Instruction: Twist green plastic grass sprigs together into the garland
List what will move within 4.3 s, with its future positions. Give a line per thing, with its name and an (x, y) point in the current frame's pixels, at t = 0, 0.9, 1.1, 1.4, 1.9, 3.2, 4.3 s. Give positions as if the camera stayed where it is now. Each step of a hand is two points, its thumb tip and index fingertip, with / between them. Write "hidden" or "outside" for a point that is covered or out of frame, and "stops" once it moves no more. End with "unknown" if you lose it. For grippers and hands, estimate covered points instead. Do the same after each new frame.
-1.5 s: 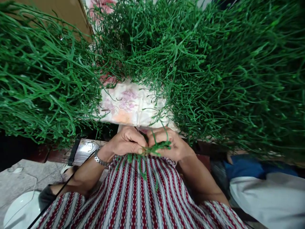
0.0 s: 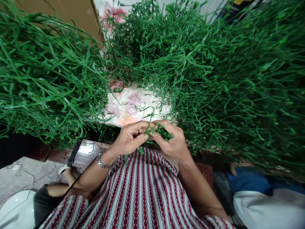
branched green plastic grass stem: (147, 131) (146, 133) (144, 133) (142, 134) (138, 133) (139, 147) (143, 133)
small bunch of green plastic sprigs: (163, 133) (156, 139) (153, 141) (151, 141) (158, 137) (156, 145) (169, 136)
left hand: (149, 136)/(155, 127) (147, 134)/(144, 137) (146, 134)/(141, 139) (145, 134)/(142, 138) (144, 128)/(141, 131) (144, 146)/(129, 147) (146, 135)/(133, 140)
right hand: (152, 133)/(151, 126) (148, 139)/(149, 141) (147, 140)/(148, 141) (143, 139)/(151, 144) (145, 138)/(145, 142) (144, 152)/(148, 154) (157, 130)/(157, 132)

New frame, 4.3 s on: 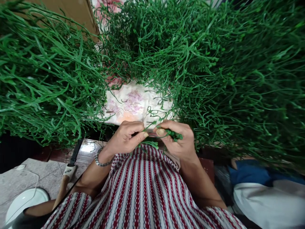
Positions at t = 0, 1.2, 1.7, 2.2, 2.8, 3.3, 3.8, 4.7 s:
branched green plastic grass stem: (145, 132) (147, 133) (150, 143) (134, 122) (142, 123) (142, 122) (143, 124) (138, 127)
small bunch of green plastic sprigs: (173, 134) (153, 146) (169, 148) (281, 132) hidden hidden hidden hidden
right hand: (159, 129)/(159, 131) (151, 144)/(155, 145) (158, 170)/(162, 162) (268, 118)/(263, 121) (214, 125)/(237, 105) (228, 123)/(225, 108) unknown

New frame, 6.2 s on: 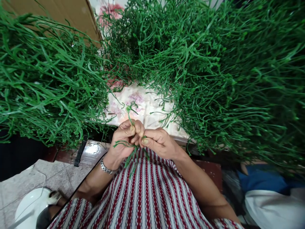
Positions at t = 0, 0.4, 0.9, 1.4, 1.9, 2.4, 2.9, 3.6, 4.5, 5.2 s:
branched green plastic grass stem: (132, 132) (135, 134) (141, 130) (138, 134) (140, 131) (137, 135) (133, 131) (132, 129) (143, 131) (139, 133)
small bunch of green plastic sprigs: (145, 139) (147, 144) hidden hidden hidden hidden hidden (157, 138) hidden hidden
left hand: (137, 127)/(139, 131) (139, 127)/(139, 134) (145, 130)/(143, 136) (142, 130)/(142, 140) (145, 128)/(142, 136) (142, 133)/(140, 142) (137, 128)/(140, 132) (135, 126)/(134, 132) (146, 134)/(150, 134) (142, 134)/(144, 140)
right hand: (143, 140)/(143, 147) (144, 143)/(147, 152) (144, 135)/(146, 137) (149, 146)/(142, 151) (148, 140)/(148, 146) (144, 142)/(142, 145) (141, 140)/(145, 140) (153, 135)/(150, 135) (143, 137)/(149, 138) (145, 141)/(146, 147)

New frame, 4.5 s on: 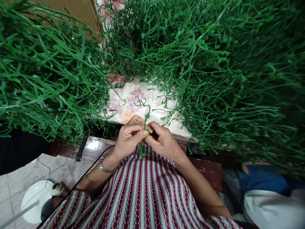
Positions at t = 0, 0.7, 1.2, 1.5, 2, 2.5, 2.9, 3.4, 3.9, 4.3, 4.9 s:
branched green plastic grass stem: (145, 128) (141, 130) (128, 124) (133, 118) (139, 119) (141, 129) (141, 129) (140, 132) (142, 136) (127, 128) (141, 119)
small bunch of green plastic sprigs: hidden hidden (161, 140) (163, 129) (148, 132) (152, 134) (149, 136) (149, 138) (149, 140) (170, 141) (149, 130)
left hand: (148, 131)/(151, 131) (144, 131)/(146, 138) (133, 120)/(131, 128) (137, 116)/(137, 121) (141, 123)/(145, 124) (138, 132)/(139, 131) (138, 132)/(136, 135) (138, 134)/(136, 139) (139, 138)/(139, 143) (129, 130)/(130, 134) (142, 127)/(140, 128)
right hand: (145, 134)/(150, 135) (146, 139)/(147, 144) (156, 144)/(151, 150) (159, 130)/(157, 137) (139, 134)/(141, 133) (142, 133)/(142, 133) (144, 134)/(141, 132) (142, 137)/(139, 132) (141, 139)/(141, 143) (155, 142)/(152, 145) (136, 135)/(146, 137)

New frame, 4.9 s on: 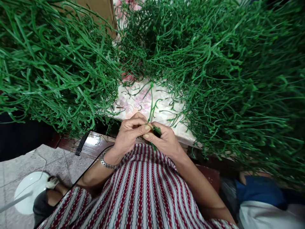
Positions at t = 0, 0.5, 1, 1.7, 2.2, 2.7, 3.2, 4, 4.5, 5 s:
branched green plastic grass stem: (150, 119) (144, 122) (140, 113) (151, 113) (147, 107) (145, 99) (144, 100) (167, 114) hidden hidden
small bunch of green plastic sprigs: (156, 131) (158, 138) (184, 141) (158, 131) (154, 135) (214, 157) hidden hidden hidden hidden
left hand: (151, 127)/(149, 128) (149, 124)/(147, 129) (148, 114)/(146, 120) (158, 124)/(158, 124) (151, 112)/(147, 122) (146, 118)/(145, 121) (145, 118)/(144, 121) (161, 134)/(158, 142) (142, 124)/(149, 128) unknown
right hand: (144, 135)/(152, 138) (149, 138)/(151, 142) (173, 140)/(173, 144) (147, 133)/(145, 120) (151, 134)/(153, 140) (205, 149)/(203, 145) (232, 127)/(247, 122) (163, 127)/(156, 129) unknown

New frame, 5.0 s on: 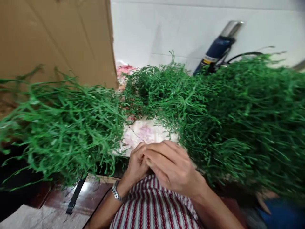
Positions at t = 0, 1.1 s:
right hand: (151, 156)/(144, 152) (179, 165)/(173, 166)

